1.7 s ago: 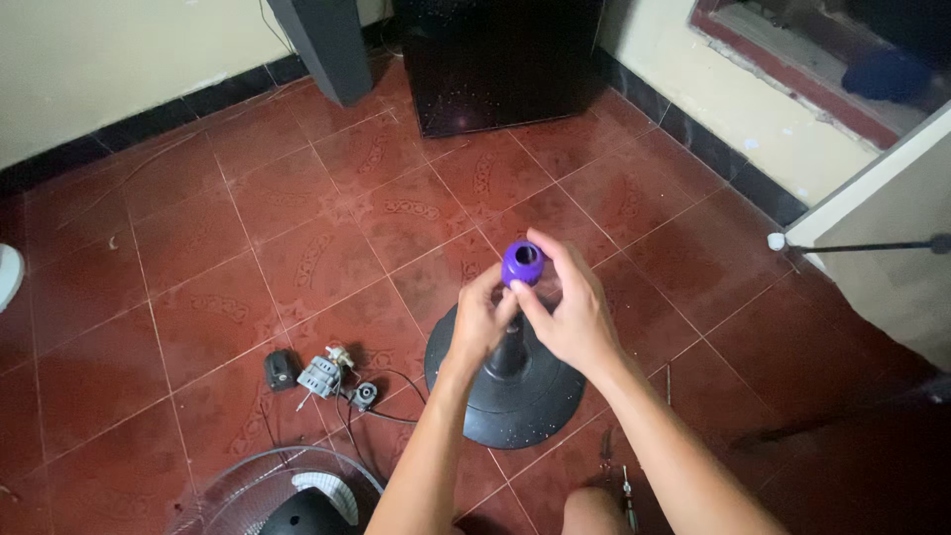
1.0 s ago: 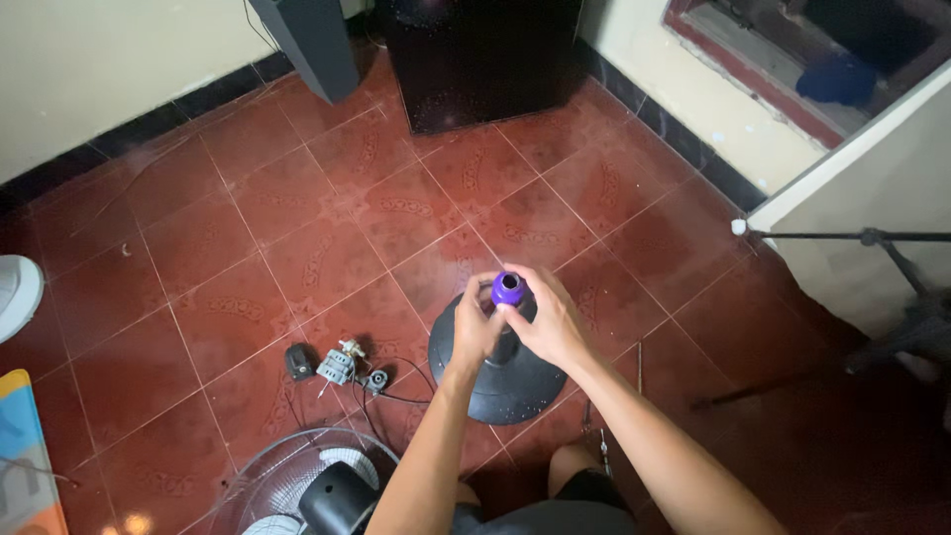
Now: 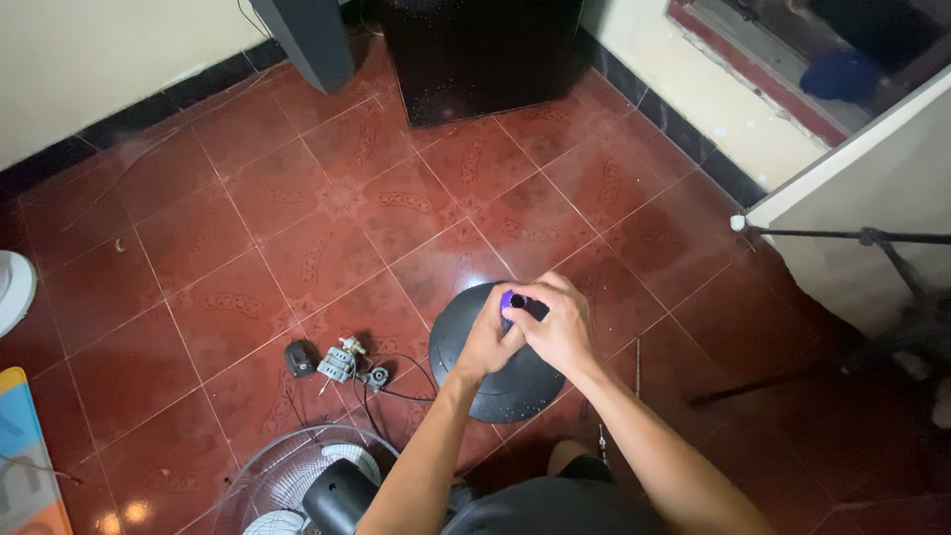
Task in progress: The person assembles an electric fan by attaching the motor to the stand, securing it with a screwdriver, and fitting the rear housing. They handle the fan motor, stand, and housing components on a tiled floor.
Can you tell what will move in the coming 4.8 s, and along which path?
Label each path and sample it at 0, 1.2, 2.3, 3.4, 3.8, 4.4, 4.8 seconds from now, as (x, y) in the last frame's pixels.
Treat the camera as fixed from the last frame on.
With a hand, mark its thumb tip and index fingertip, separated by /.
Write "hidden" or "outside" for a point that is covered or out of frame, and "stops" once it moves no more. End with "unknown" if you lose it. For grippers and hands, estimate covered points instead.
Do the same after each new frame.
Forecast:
purple plastic locking collar: (510, 303) (506, 310) (500, 329) (505, 353) (511, 346) stops
left hand: (530, 324)/(525, 293) (524, 319)/(514, 298) (514, 335)/(496, 314) (512, 349)/(507, 334) (511, 337)/(502, 330) stops
right hand: (509, 311)/(517, 291) (507, 310)/(510, 294) (504, 280)/(502, 267) (504, 357)/(500, 335) (498, 350)/(497, 326) (504, 351)/(523, 327) (500, 357)/(512, 324)

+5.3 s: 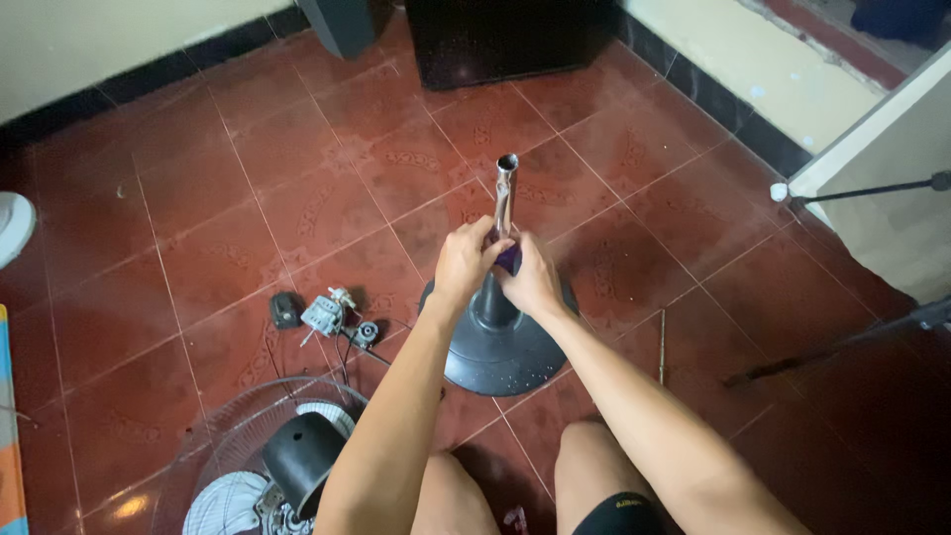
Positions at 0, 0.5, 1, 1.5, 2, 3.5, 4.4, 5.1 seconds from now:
right hand: (495, 267)/(512, 235) (490, 250)/(514, 235) (492, 259)/(508, 234) (488, 265)/(494, 237) (501, 280)/(515, 255) (489, 273)/(497, 245) (496, 255)/(516, 242) (495, 276)/(505, 250)

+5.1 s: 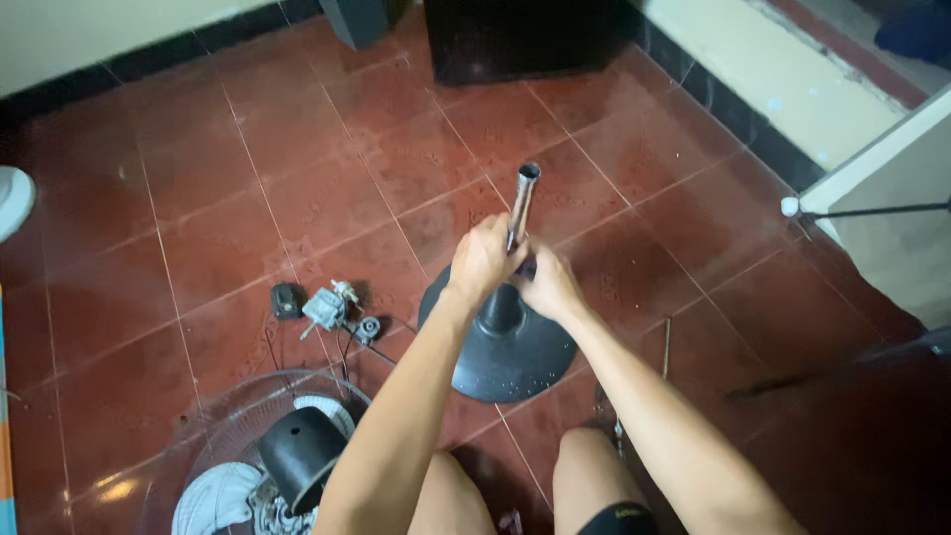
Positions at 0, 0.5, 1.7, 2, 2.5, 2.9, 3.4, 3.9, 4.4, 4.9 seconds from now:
left hand: (525, 246)/(511, 235) (529, 245)/(515, 230) (526, 240)/(508, 228) (526, 239)/(507, 227) (531, 244)/(516, 243) (519, 224)/(517, 247) (523, 242)/(520, 245) (519, 226)/(517, 246) stops
right hand: (505, 275)/(516, 249) (500, 270)/(515, 247) (502, 262)/(520, 227) (509, 260)/(518, 240) (485, 277)/(497, 237) (480, 264)/(495, 242) (476, 281)/(484, 259) (488, 261)/(500, 251) (483, 263)/(497, 240) (485, 262)/(493, 253)

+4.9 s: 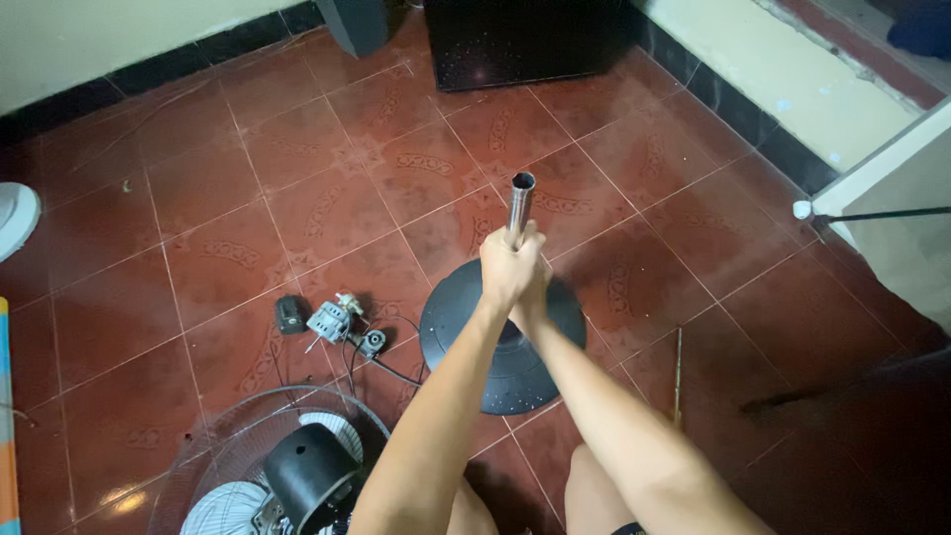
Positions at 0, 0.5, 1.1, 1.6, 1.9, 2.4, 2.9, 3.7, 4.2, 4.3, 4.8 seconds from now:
silver fan motor: (333, 321) (333, 321) (333, 321) (333, 321) (323, 330) (329, 335) (331, 301) (355, 218) (409, 155) (427, 141) (506, 29)
left hand: (539, 229)/(527, 250) (470, 292)/(440, 247) (389, 327)/(363, 292) (327, 357)/(309, 335) (329, 365)/(319, 361) (344, 381)/(341, 377) (355, 394)/(351, 402) (375, 293)/(371, 260) (439, 278)/(429, 231) (460, 273)/(444, 220) (530, 204)/(500, 175)
right hand: (502, 258)/(511, 249) (469, 318)/(534, 280) (396, 335)/(414, 300) (339, 340)/(346, 309) (303, 351)/(311, 304) (301, 351)/(308, 304) (304, 317)/(317, 270) (336, 281)/(331, 190) (421, 287)/(412, 130) (445, 282)/(450, 112) (508, 188)/(506, 130)

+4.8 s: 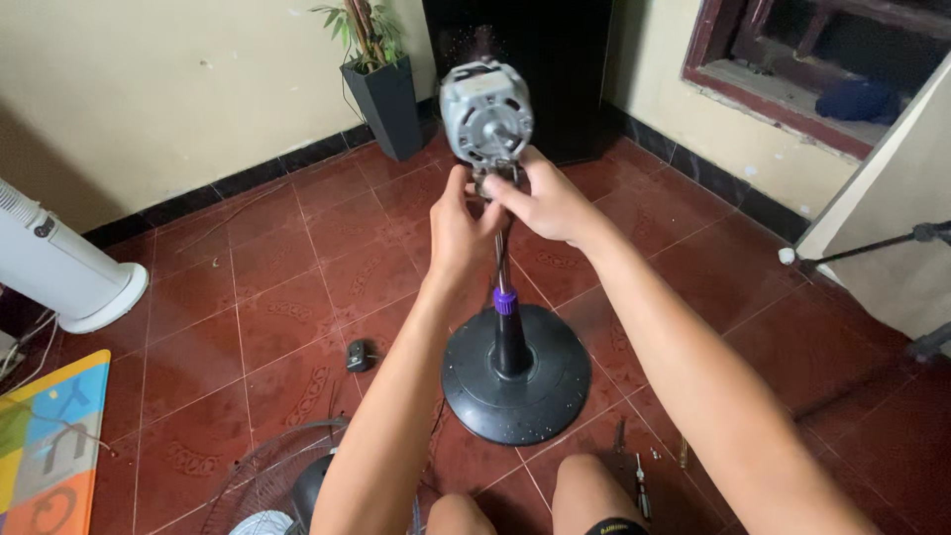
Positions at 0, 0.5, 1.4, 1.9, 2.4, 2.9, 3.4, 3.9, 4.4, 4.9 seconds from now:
silver fan motor: (486, 113) (540, 118) (512, 138) (509, 142) (487, 148) (501, 169) (495, 169) stops
left hand: (506, 197)/(487, 183) (489, 234)/(491, 217) (514, 248)/(508, 237) (515, 245)/(513, 240) (518, 244)/(507, 262) (520, 255)/(514, 262) (513, 256)/(513, 259) (515, 261)/(508, 276) (511, 254)/(515, 253) (514, 253)/(519, 258)
right hand: (491, 185)/(487, 156) (522, 172)/(511, 163) (503, 189)/(494, 171) (492, 194)/(478, 179) (473, 226)/(464, 203) (483, 240)/(469, 208) (477, 234)/(486, 216) (484, 246)/(470, 215) (471, 234)/(487, 203) (475, 229)/(481, 221)

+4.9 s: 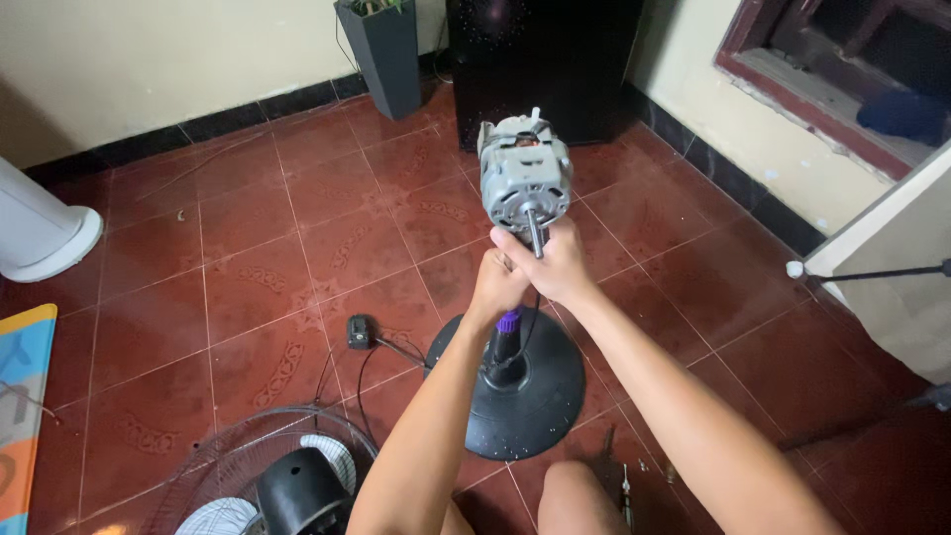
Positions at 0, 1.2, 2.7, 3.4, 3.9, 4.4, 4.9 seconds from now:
silver fan motor: (525, 172) (525, 177) (531, 183) (531, 202) (531, 202) (531, 202) hidden
left hand: (534, 256)/(539, 263) (535, 265)/(535, 272) (543, 264)/(533, 277) (518, 332)/(495, 306) (531, 405)/(508, 378) (617, 446)/(618, 395) (676, 445)/(685, 409)
right hand: (498, 236)/(505, 225) (500, 238)/(498, 235) (514, 245)/(503, 233) (636, 301)/(642, 270) (666, 354)/(662, 344) (710, 418)/(694, 395) (689, 435)/(690, 425)

